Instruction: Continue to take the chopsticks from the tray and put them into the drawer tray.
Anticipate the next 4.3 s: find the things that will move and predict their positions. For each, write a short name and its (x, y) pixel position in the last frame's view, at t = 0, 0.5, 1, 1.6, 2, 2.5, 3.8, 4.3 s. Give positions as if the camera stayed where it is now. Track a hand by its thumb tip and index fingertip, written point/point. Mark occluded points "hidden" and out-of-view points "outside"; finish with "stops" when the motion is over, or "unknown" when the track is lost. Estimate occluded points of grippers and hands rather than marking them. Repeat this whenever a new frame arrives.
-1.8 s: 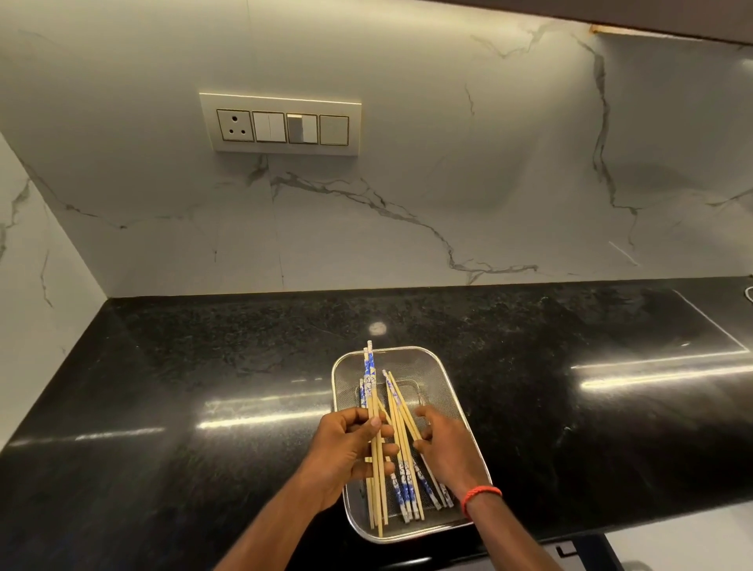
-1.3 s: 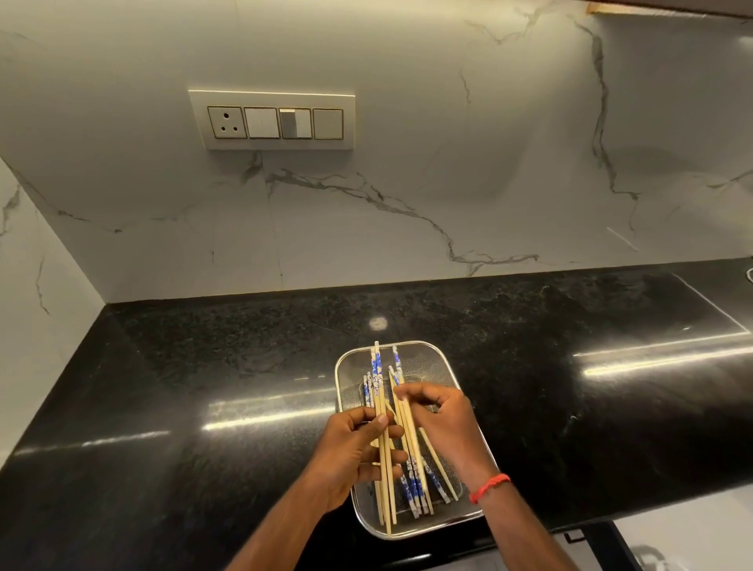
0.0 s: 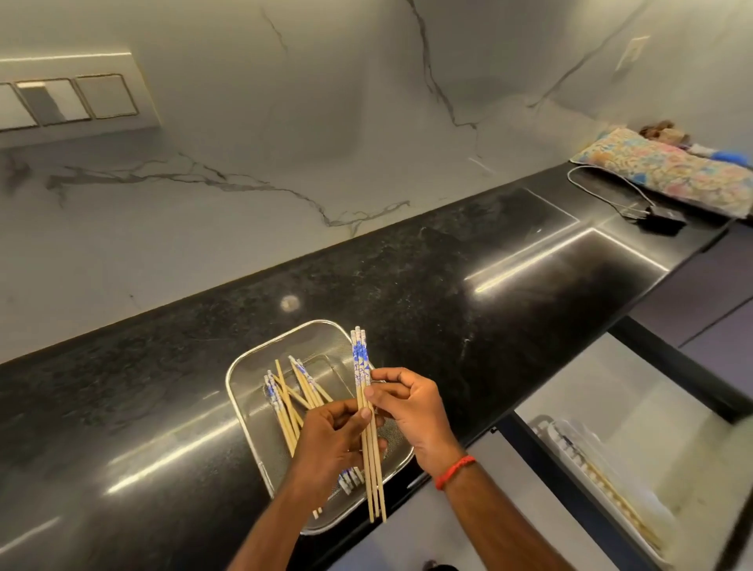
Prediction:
bunch of wooden chopsticks with blue-white tops: (368, 424) (419, 420) (518, 438) (608, 451) (652, 451) (673, 432) (603, 475) (603, 471)
left hand: (365, 412)/(374, 408) (416, 409)/(425, 408) (505, 426)/(512, 425) (595, 470)/(593, 470) (622, 483)/(628, 483) (637, 463)/(641, 469) (593, 491)/(595, 498) (588, 500)/(589, 508)
right hand: (365, 392)/(370, 375) (416, 386)/(420, 371) (508, 396)/(509, 380) (592, 413)/(582, 405) (629, 440)/(627, 427) (649, 432)/(651, 431) (613, 478)/(603, 474) (611, 487)/(604, 481)

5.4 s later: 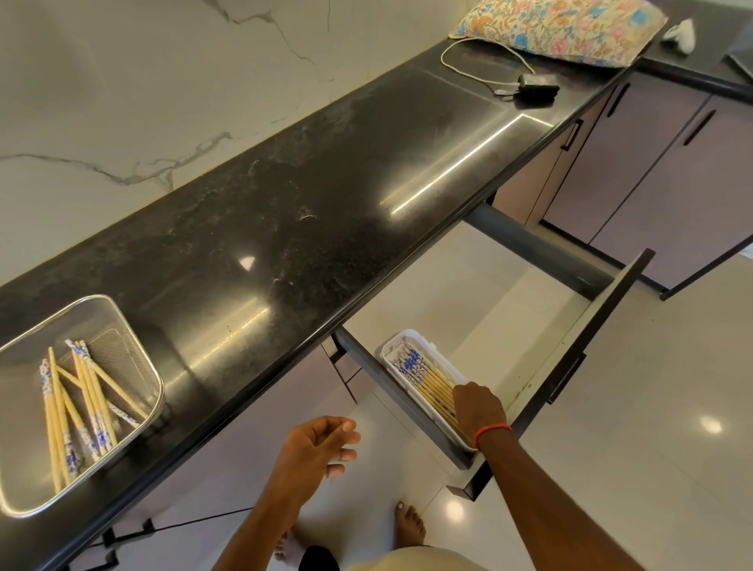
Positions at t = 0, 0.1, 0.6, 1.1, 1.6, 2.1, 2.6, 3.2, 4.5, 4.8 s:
left hand: (346, 424)/(354, 427) (348, 422)/(356, 425) (342, 426)/(349, 430) (318, 396)/(325, 404) (230, 351)/(238, 352) (69, 369)/(98, 368) outside/(25, 412) outside outside outside
right hand: (465, 403)/(462, 401) (463, 406)/(462, 405) (455, 410)/(456, 409) (408, 385)/(414, 386) (278, 339)/(278, 325) (152, 346)/(149, 336) (45, 420)/(50, 417) (73, 423)/(75, 405) (110, 386)/(88, 372) (19, 402)/(7, 389)

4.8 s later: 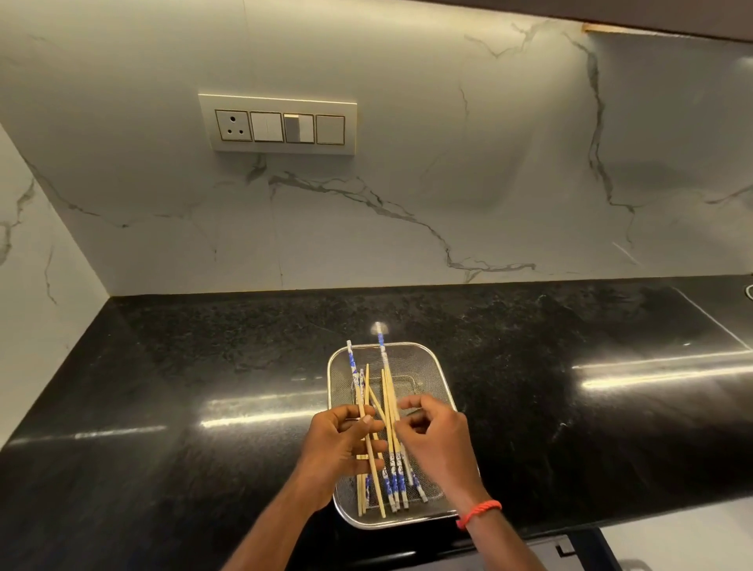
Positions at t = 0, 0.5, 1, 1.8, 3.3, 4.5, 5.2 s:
bunch of wooden chopsticks with blue-white tops: (366, 429) (355, 429) (359, 442) (440, 466) outside outside outside
left hand: (370, 422)/(373, 416) (355, 427)/(360, 418) (358, 437)/(363, 430) (440, 457)/(451, 456) outside outside outside
right hand: (399, 423)/(398, 407) (383, 433)/(387, 429) (403, 421)/(402, 402) (445, 443)/(451, 415) outside outside outside

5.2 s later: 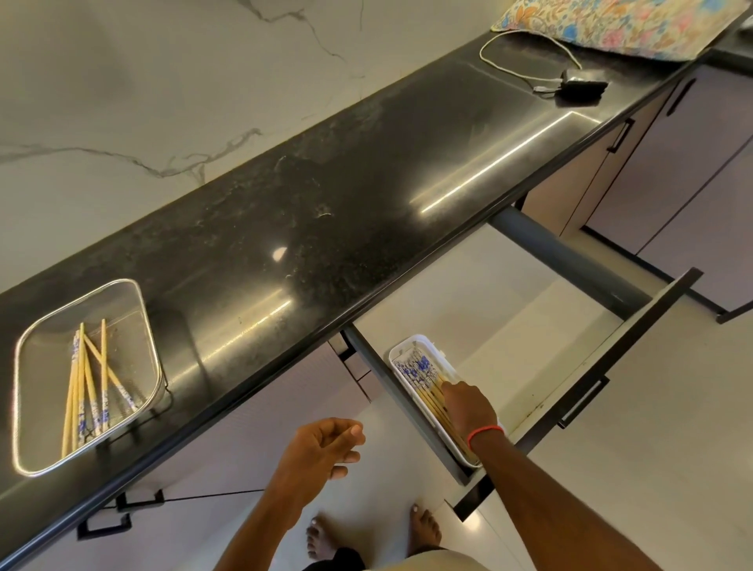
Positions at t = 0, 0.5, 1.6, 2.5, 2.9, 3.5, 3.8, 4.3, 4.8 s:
left hand: (355, 424)/(363, 430) (351, 432)/(358, 436) (340, 433)/(347, 437) (278, 416)/(287, 421) (226, 402)/(239, 402) (86, 407)/(106, 400) (31, 392)/(54, 387) outside/(3, 393) outside
right hand: (453, 400)/(448, 396) (447, 399)/(441, 397) (462, 423)/(459, 420) (354, 386)/(357, 368) (291, 371)/(290, 350) (174, 369)/(169, 354) (94, 376)/(97, 369) (75, 402)/(76, 404) outside

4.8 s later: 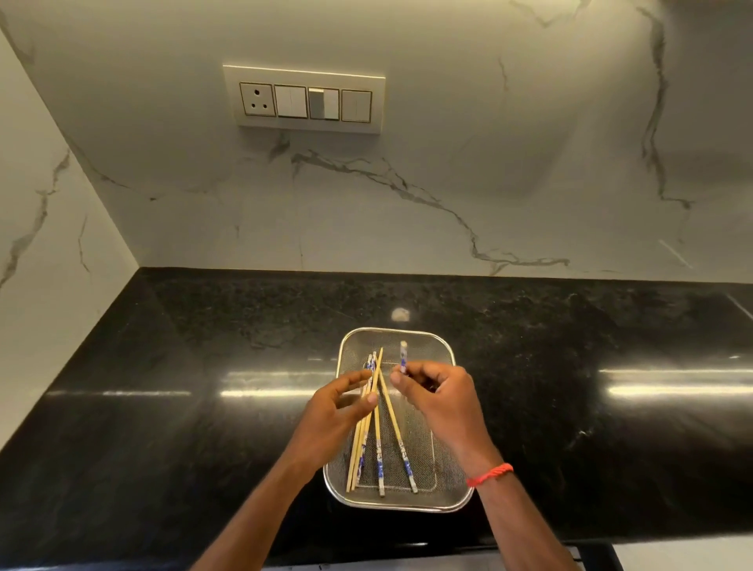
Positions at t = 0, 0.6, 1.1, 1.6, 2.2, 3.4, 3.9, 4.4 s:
bunch of wooden chopsticks with blue-white tops: (402, 371) (335, 405) (334, 417) (345, 415) (346, 414) (354, 418) (375, 417) (424, 431)
left hand: (376, 395)/(376, 373) (342, 392)/(351, 394) (342, 402)/(348, 405) (353, 402)/(359, 406) (340, 393)/(363, 398) (357, 403)/(364, 398) (382, 404)/(388, 397) (429, 420)/(437, 419)
right hand: (392, 377)/(393, 374) (362, 401)/(372, 381) (372, 400)/(378, 378) (396, 402)/(393, 381) (363, 418)/(338, 405) (394, 386)/(398, 377) (397, 415)/(400, 402) (422, 427)/(437, 397)

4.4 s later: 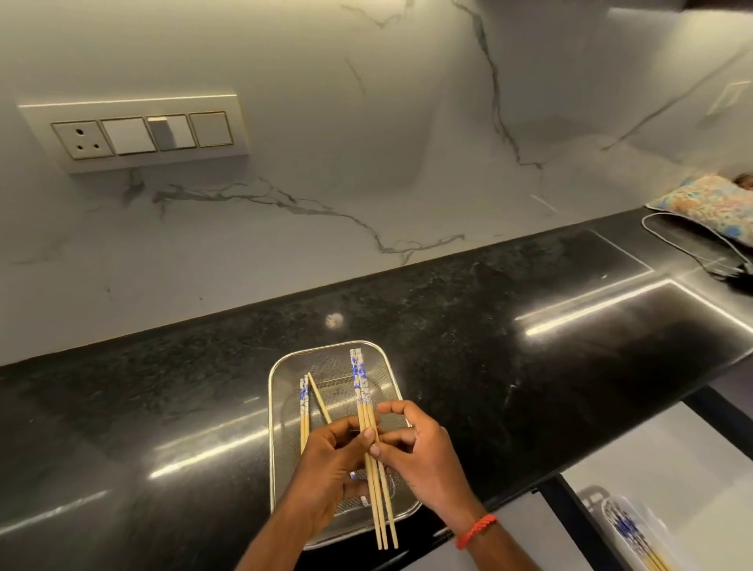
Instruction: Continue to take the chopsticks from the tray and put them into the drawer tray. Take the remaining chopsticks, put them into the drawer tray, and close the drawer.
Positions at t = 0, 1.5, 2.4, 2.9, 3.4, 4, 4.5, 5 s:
bunch of wooden chopsticks with blue-white tops: (372, 447) (659, 553) (738, 536) outside outside outside stops
left hand: (373, 435)/(381, 429) (687, 533)/(684, 539) (689, 520)/(687, 523) (653, 539)/(661, 548) (650, 549)/(660, 558) (638, 543)/(648, 551) (631, 502)/(640, 512) (549, 446)/(552, 448)
right hand: (368, 444)/(374, 409) (661, 549)/(662, 494) (730, 542)/(730, 523) outside outside outside (657, 515)/(657, 514) (604, 463)/(596, 449)

